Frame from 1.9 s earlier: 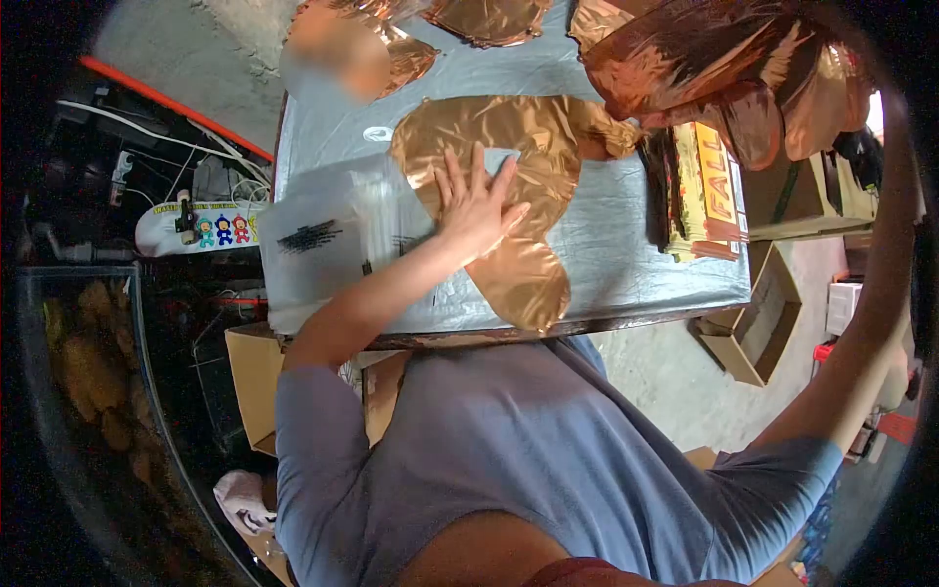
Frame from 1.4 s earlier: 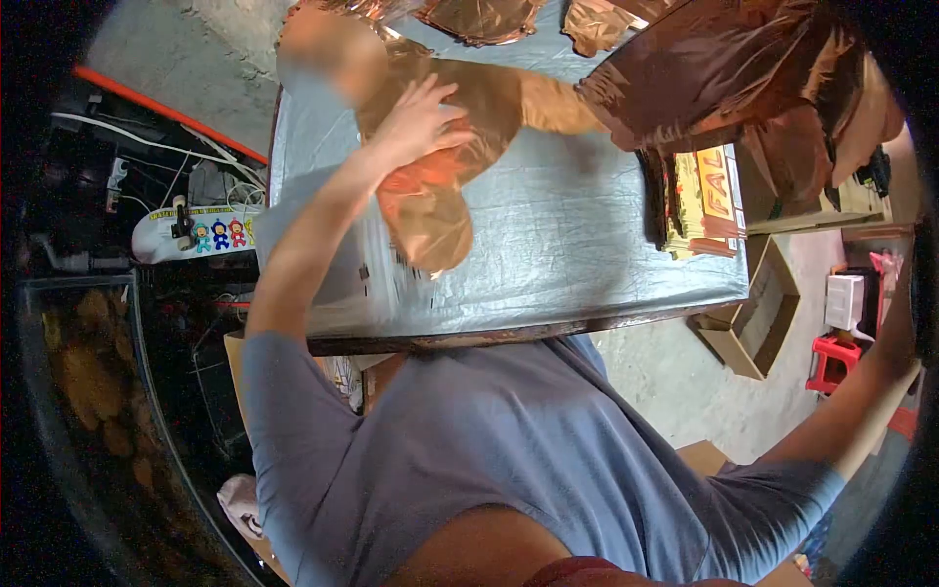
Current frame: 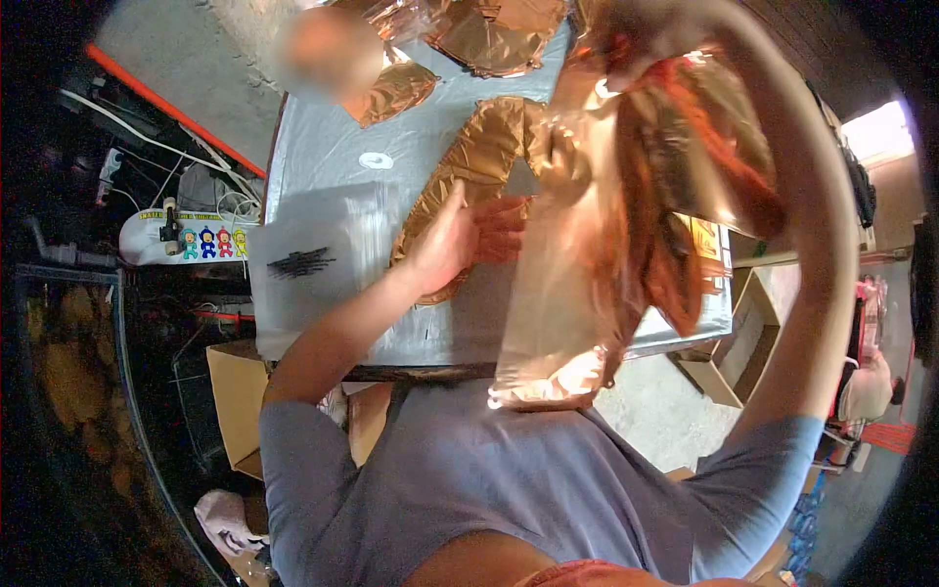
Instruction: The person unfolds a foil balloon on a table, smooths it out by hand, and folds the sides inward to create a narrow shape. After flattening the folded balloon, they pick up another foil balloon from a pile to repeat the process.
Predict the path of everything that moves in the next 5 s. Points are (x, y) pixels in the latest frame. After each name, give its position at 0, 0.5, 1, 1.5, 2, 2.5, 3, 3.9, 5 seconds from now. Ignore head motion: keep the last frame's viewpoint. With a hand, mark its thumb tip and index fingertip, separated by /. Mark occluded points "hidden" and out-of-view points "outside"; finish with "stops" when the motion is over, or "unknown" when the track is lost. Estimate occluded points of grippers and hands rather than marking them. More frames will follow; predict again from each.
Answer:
copper foil letter A balloon: (477, 176) (448, 214) stops
stack of copper foil letter balloons: (609, 213) (527, 195) (529, 212) (529, 212) (529, 212) (529, 212) (523, 232) (527, 233) (526, 225)
left hand: (467, 183)/(519, 201) (489, 256)/(477, 221) (442, 254)/(445, 212) (458, 283)/(457, 234) (435, 257)/(440, 219) (467, 325)/(468, 275) (488, 338)/(490, 275) (510, 343)/(512, 315) (506, 332)/(513, 311)
right hand: (627, 95)/(621, 83) (509, 109)/(499, 93) (602, 167)/(587, 143) (592, 273)/(604, 230) (615, 271)/(607, 238) (603, 297)/(593, 279) (589, 272)/(578, 254) (587, 335)/(577, 316) (574, 340)/(554, 336)

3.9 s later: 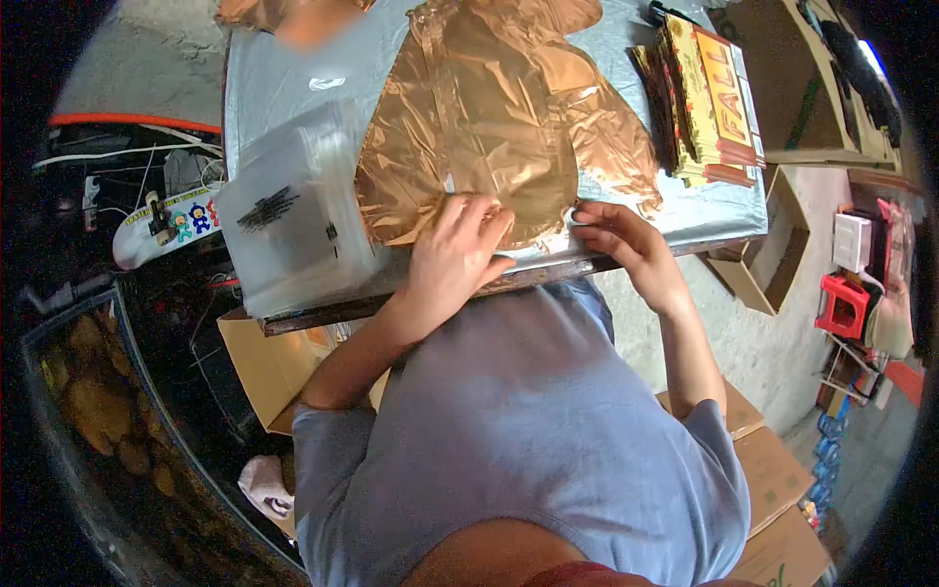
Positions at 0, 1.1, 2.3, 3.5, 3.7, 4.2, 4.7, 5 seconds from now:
stack of copper foil letter balloons: (505, 117) (502, 107) (492, 110) (498, 104) (499, 106) (500, 104) (497, 99) (496, 95)
left hand: (506, 252)/(503, 218) (498, 240)/(502, 214) (493, 284)/(495, 251) (488, 280)/(493, 245) stops
right hand: (599, 235)/(586, 212) (582, 242)/(559, 239) (598, 188)/(579, 168) outside (463, 1)/outside (466, 6)/outside (466, 5)/outside (449, 0)/outside

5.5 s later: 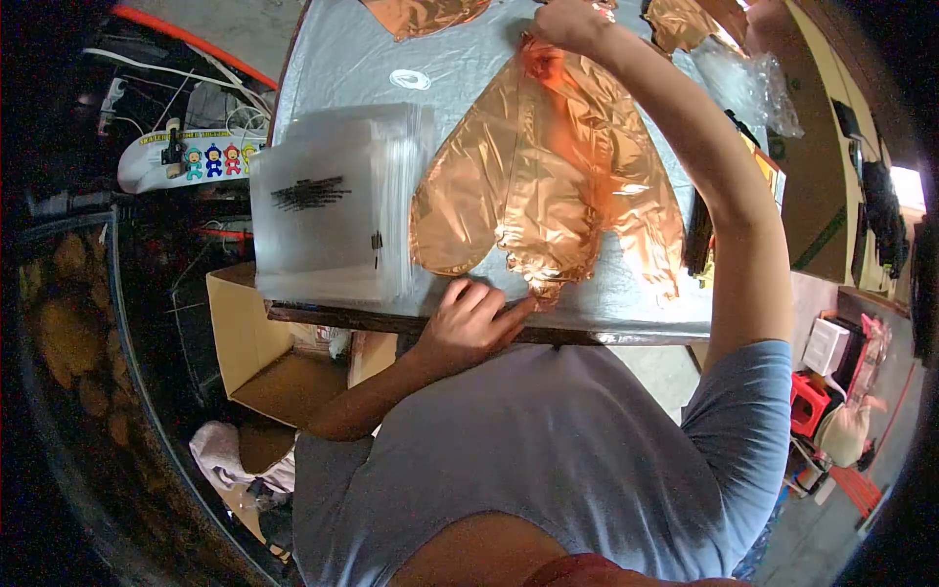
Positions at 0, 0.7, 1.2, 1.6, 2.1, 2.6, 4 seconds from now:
stack of copper foil letter balloons: (560, 150) (556, 153) (558, 150) (558, 150) (558, 150) (558, 150) (567, 168)
left hand: (515, 325)/(533, 301) (513, 325)/(526, 304) (490, 293)/(504, 258) (463, 235)/(466, 181) (455, 244)/(462, 198) (480, 241)/(485, 206) (496, 287)/(506, 251)
right hand: (536, 44)/(544, 38) (535, 42)/(539, 40) (645, 76)/(640, 43) (661, 217)/(676, 181) (644, 236)/(673, 205) (664, 253)/(645, 227) (656, 254)/(624, 231)

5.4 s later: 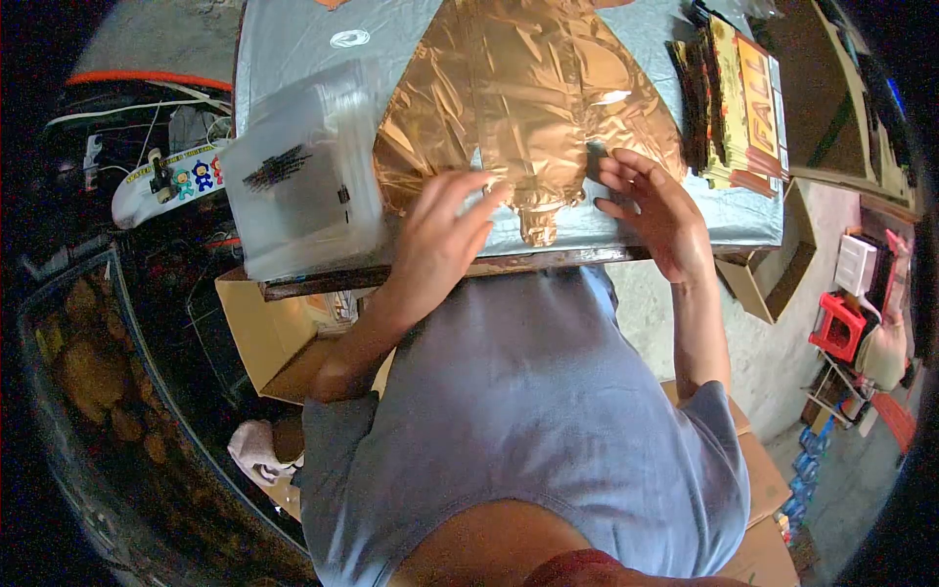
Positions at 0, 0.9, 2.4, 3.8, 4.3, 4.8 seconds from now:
stack of copper foil letter balloons: (530, 85) (528, 66) (528, 74) (525, 51) (528, 57) (536, 47)
left hand: (481, 224)/(502, 184) outside outside (462, 106)/(472, 80) (483, 194)/(488, 145) (488, 184)/(494, 147)
right hand: (657, 167)/(618, 153) outside (526, 27)/(526, 4) (622, 68)/(598, 63) (620, 173)/(601, 152) (599, 186)/(583, 161)

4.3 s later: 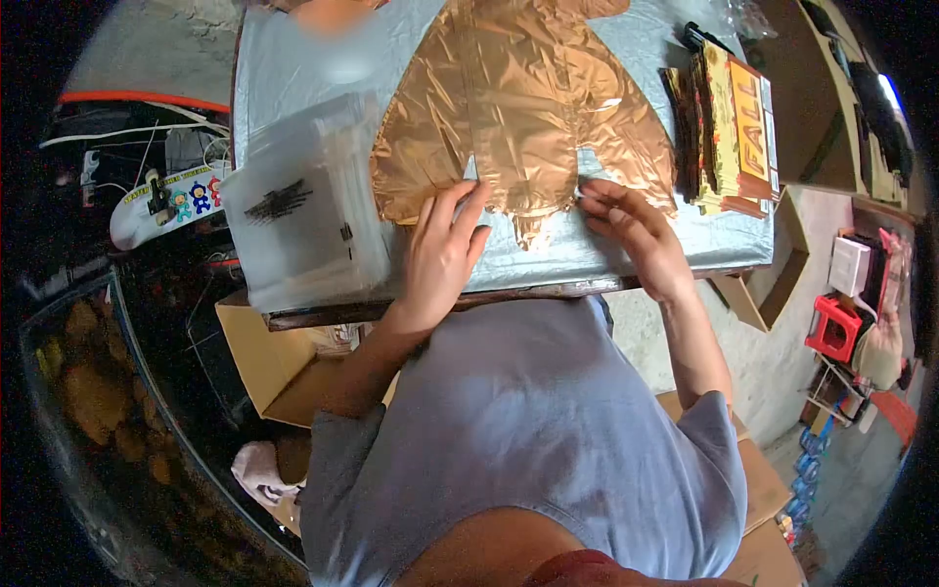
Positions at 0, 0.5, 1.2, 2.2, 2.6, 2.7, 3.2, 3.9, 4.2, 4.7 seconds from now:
left hand: (483, 231)/(486, 186) (487, 221)/(492, 187) (466, 237)/(474, 210) (489, 263)/(508, 235) (482, 232)/(488, 185) (480, 231)/(483, 184) (487, 226)/(485, 182) (489, 221)/(486, 196) (491, 221)/(486, 200) (472, 216)/(462, 179)
right hand: (613, 209)/(595, 187) (593, 222)/(578, 196) (584, 212)/(559, 199) (583, 216)/(558, 202) (585, 223)/(563, 202) (593, 230)/(574, 205) (578, 226)/(583, 170) (575, 218)/(577, 178) (575, 218)/(578, 180) (612, 207)/(612, 166)

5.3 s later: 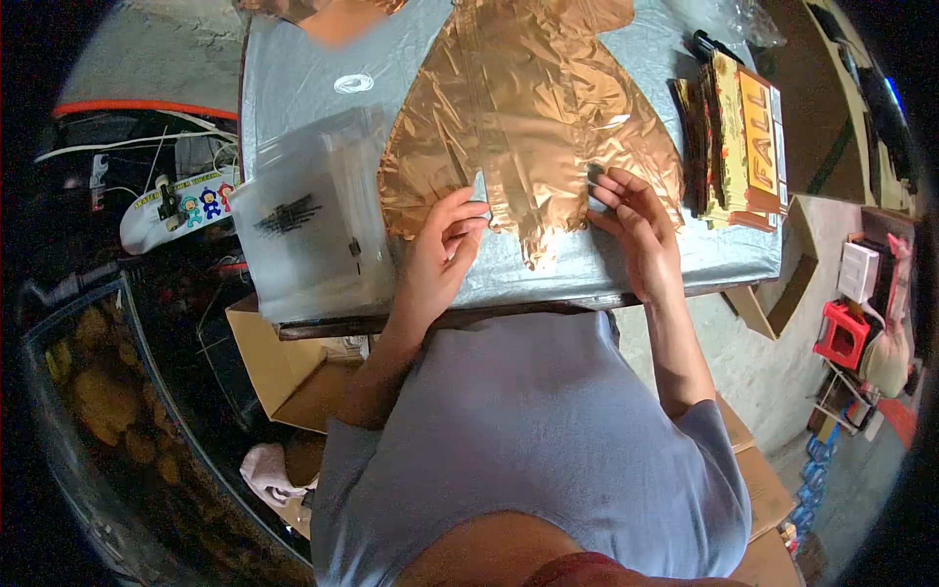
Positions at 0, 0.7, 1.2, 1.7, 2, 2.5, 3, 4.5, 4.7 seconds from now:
copper foil letter A balloon: (448, 117) (448, 117) (448, 117) (448, 117) (443, 119) (445, 123) (446, 123) (522, 128) (530, 129)
left hand: (476, 233)/(471, 192) (476, 235)/(471, 193) (477, 237)/(471, 194) (401, 176)/(393, 141) (395, 132)/(373, 103) (412, 136)/(380, 109) (419, 127)/(388, 114) (511, 94)/(504, 107) (507, 79)/(514, 106)
right hand: (623, 206)/(612, 172) (624, 205)/(617, 171) (624, 201)/(615, 171) (610, 168)/(607, 130) (515, 115)/(510, 64) (503, 110)/(503, 65) (502, 113)/(499, 72) (524, 80)/(522, 69) (539, 84)/(534, 90)

